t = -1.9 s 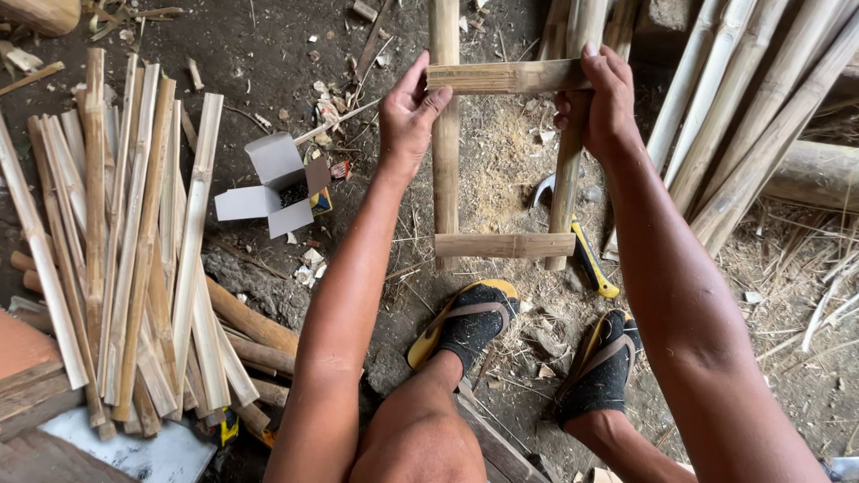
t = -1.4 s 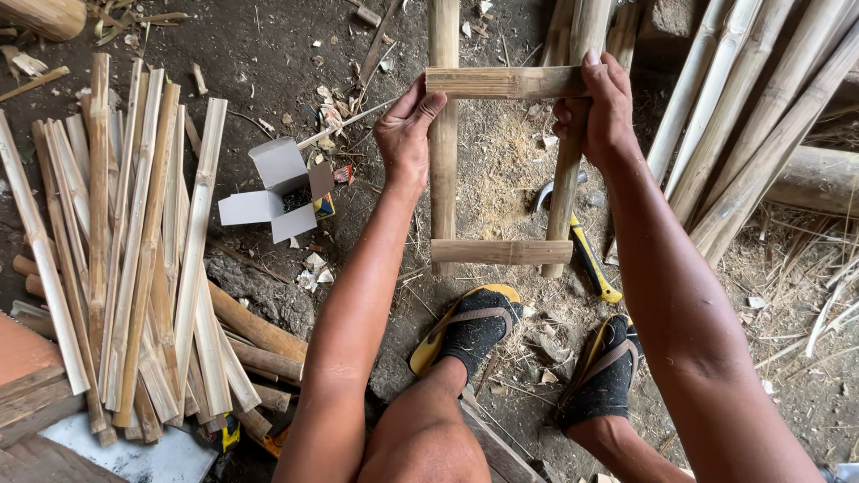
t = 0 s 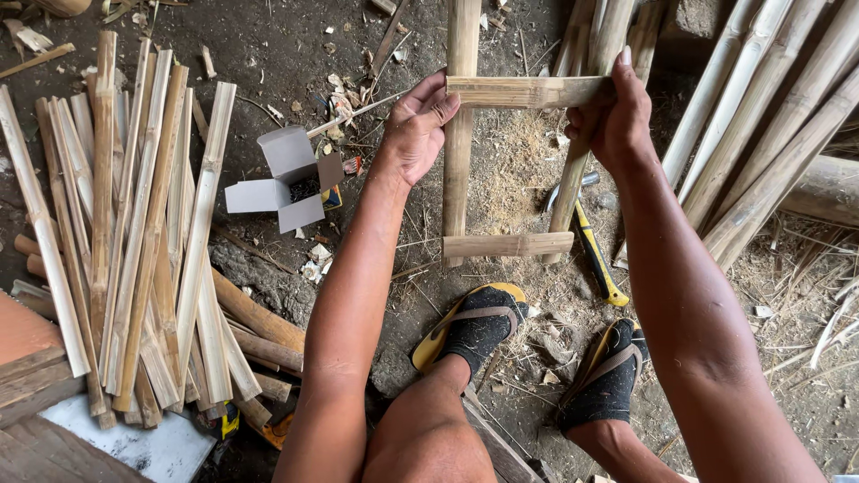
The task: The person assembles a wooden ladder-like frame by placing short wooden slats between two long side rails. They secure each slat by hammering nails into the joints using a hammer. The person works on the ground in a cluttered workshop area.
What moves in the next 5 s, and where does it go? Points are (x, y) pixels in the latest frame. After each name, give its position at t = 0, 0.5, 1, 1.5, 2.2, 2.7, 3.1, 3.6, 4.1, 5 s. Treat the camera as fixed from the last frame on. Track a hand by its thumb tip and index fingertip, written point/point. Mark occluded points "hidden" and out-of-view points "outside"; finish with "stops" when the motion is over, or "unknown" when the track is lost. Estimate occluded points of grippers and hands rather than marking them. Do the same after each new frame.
bamboo ladder frame: (526, 93) (526, 91) (523, 87) (517, 86) (475, 88) (463, 99) (474, 115) (455, 131) (445, 130) (446, 144)
left hand: (453, 99)/(456, 76) (456, 103)/(458, 76) (446, 93)/(449, 77) (437, 99)/(440, 79) (479, 101)/(463, 70) (492, 104)/(493, 92) (476, 150)/(462, 96) (445, 148)/(450, 121) (457, 138)/(453, 109) (302, 195)/(306, 203)
right hand: (629, 57)/(590, 82) (632, 54)/(592, 79) (628, 52)/(582, 70) (637, 49)/(582, 56) (490, 96)/(479, 80) (490, 107)/(498, 87) (529, 103)/(525, 95) (500, 121)/(501, 117) (498, 122)/(500, 114) (491, 132)/(490, 129)

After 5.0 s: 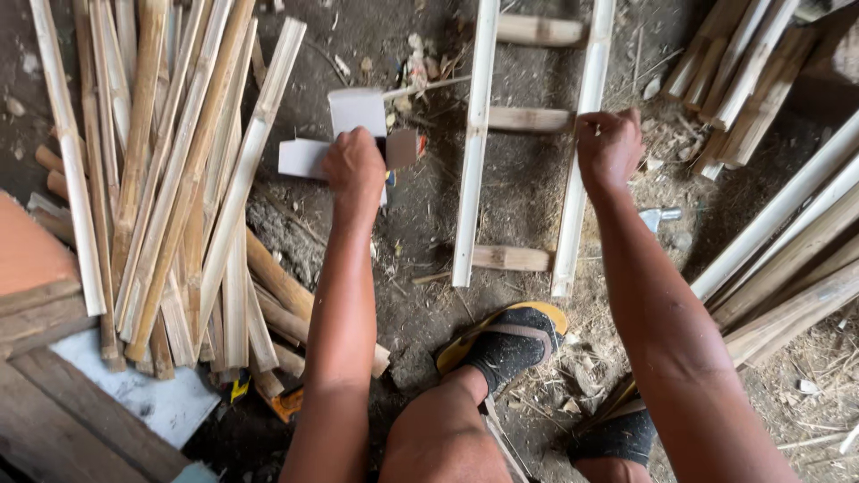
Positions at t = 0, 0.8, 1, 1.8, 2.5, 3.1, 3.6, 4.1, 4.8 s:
yellow and black claw hammer: (654, 223) (654, 223) (654, 223) (654, 223) (663, 164) (652, 147) (652, 159) (649, 141) (670, 188)
left hand: (359, 143)/(360, 151) (573, 99)/(584, 87) (583, 101)/(587, 97) (580, 112)/(576, 118) (582, 106)/(577, 116) (577, 112)/(572, 120) (573, 149)/(573, 80) (573, 152)/(578, 89) (590, 141)/(573, 80)
right hand: (585, 120)/(585, 117) (582, 131)/(588, 111) (579, 133)/(587, 114) (604, 135)/(618, 115) (619, 207)/(619, 206) (616, 198)/(613, 213) (619, 201)/(612, 218) (616, 183)/(609, 201) (631, 231)/(636, 236)

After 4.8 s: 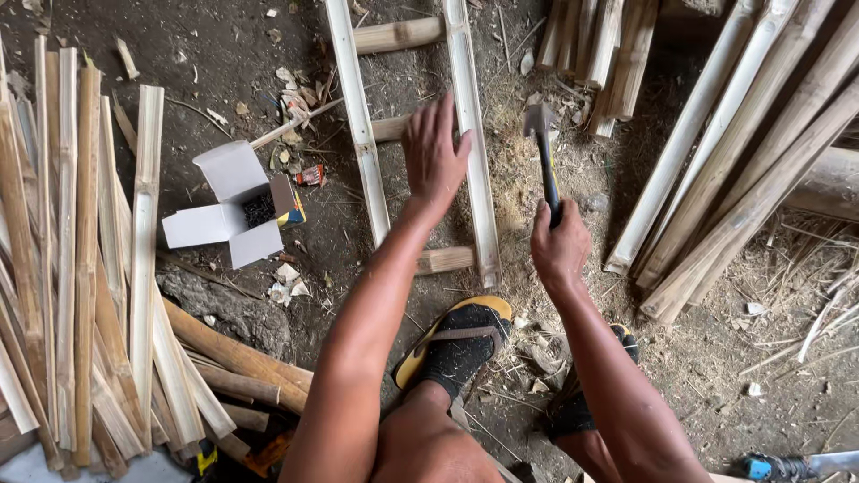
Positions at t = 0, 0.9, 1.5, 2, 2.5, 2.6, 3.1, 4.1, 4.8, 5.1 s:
bamboo ladder frame: (411, 127) (462, 86) (467, 144) (464, 141) (456, 147) (458, 156) (483, 188) (422, 154) stops
yellow and black claw hammer: (546, 168) (532, 127) stops
left hand: (482, 131)/(444, 79) (332, 95)/(370, 49) (340, 40)/(329, 12) (322, 34)/(343, 26) (326, 15)/(332, 9) outside (445, 52)/(431, 41) (374, 126)/(351, 124) (243, 175)/(237, 163) (261, 200)/(264, 202)
right hand: (545, 207)/(553, 209) (530, 135)/(525, 157) (533, 167)/(525, 192) (534, 165)/(524, 189) (509, 162)/(516, 145) (518, 133)/(555, 91) (423, 55)/outside (464, 49)/(459, 55) (467, 59)/(466, 53) (468, 61)/(469, 59)

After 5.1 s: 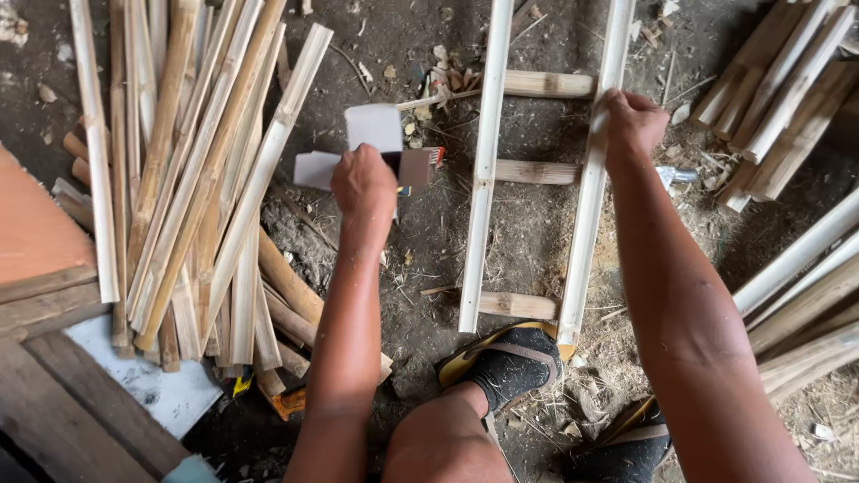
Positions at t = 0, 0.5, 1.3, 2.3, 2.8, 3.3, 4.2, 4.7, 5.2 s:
bamboo ladder frame: (537, 172) (538, 172) (508, 178) (505, 179) (507, 168) (508, 176) (556, 137) (564, 139) (564, 139)
yellow and black claw hammer: (674, 178) (674, 178) (674, 178) (654, 129) (651, 110) (652, 124) (659, 215) (574, 283) (501, 259)
left hand: (375, 163)/(376, 166) (397, 151)/(390, 146) (598, 79)/(606, 77) (607, 77)/(606, 84) (610, 111)/(602, 38) (611, 112)/(603, 45) (578, 152)/(583, 137) (489, 238)/(486, 238) (386, 169)/(385, 165)
right hand: (616, 91)/(616, 90) (621, 92)/(623, 90) (646, 170)/(662, 158) (645, 171)/(640, 186) (642, 159)/(640, 174) (640, 167)/(637, 180) (644, 260)/(629, 271) (562, 327)/(556, 333) (503, 307)/(506, 316)

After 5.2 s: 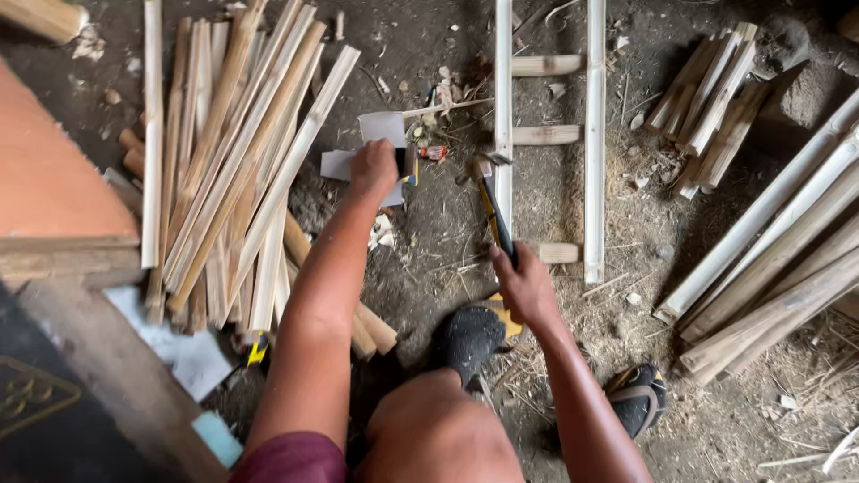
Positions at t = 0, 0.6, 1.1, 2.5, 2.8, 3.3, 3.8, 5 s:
bamboo ladder frame: (546, 136) (546, 136) (546, 136) (546, 173) (544, 173) (546, 174) (545, 171) (539, 164)
yellow and black claw hammer: (494, 217) (538, 271) (542, 299) (545, 298) (539, 301) (531, 306) (552, 312) (531, 291)
small nail: hidden (457, 198) (502, 238) (505, 256) (504, 257) (499, 258) hidden hidden
left hand: (389, 156)/(388, 153) (452, 191)/(448, 197) (500, 238)/(504, 233) (506, 257)/(505, 261) (503, 258)/(499, 262) (502, 253)/(494, 264) (503, 286)/(501, 222) (504, 283)/(503, 218)
right hand: (498, 254)/(500, 267) (534, 303)/(536, 316) (539, 325)/(544, 332) (546, 327)/(545, 341) (540, 330)/(540, 346) (532, 335)/(536, 340) (547, 354)/(546, 352) (537, 325)/(543, 323)

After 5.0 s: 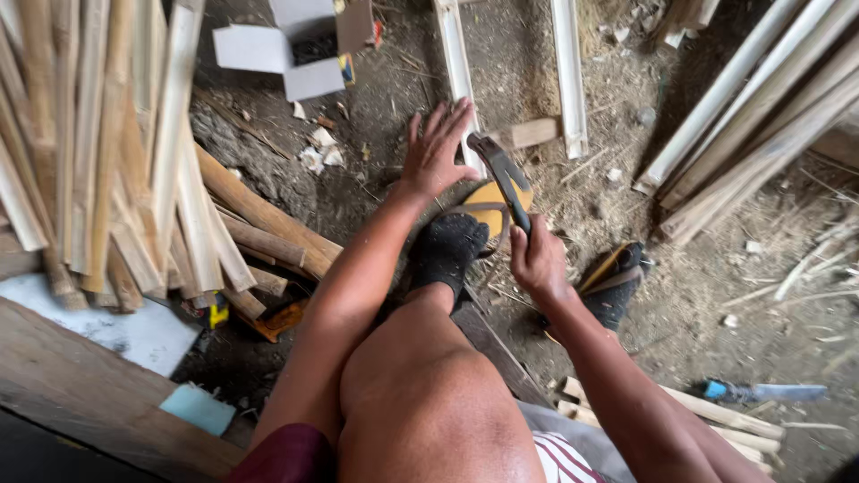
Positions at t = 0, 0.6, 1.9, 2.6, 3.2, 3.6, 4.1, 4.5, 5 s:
bamboo ladder frame: (505, 30) (500, 22) outside outside outside outside outside outside outside
yellow and black claw hammer: (507, 188) (499, 189) (464, 130) (615, 186) (615, 171) (604, 167) (607, 165) (623, 160) (556, 130)
small nail: hidden hidden (410, 60) (589, 111) (588, 118) hidden hidden hidden hidden
left hand: (477, 183)/(468, 105) (476, 181)/(469, 104) (382, 43)/(381, 44) (583, 111)/(589, 113) (586, 122)/(583, 130) (579, 154)/(591, 70) (578, 155)/(587, 72) (575, 157)/(590, 77) (456, 57)/(459, 38)
right hand: (517, 225)/(523, 222) (512, 226)/(526, 231) (465, 171)/(468, 176) (603, 221)/(600, 215) (603, 210)/(597, 221) (597, 201)/(589, 212) (593, 203)/(583, 213) (606, 202)/(594, 213) (554, 178)/(544, 199)

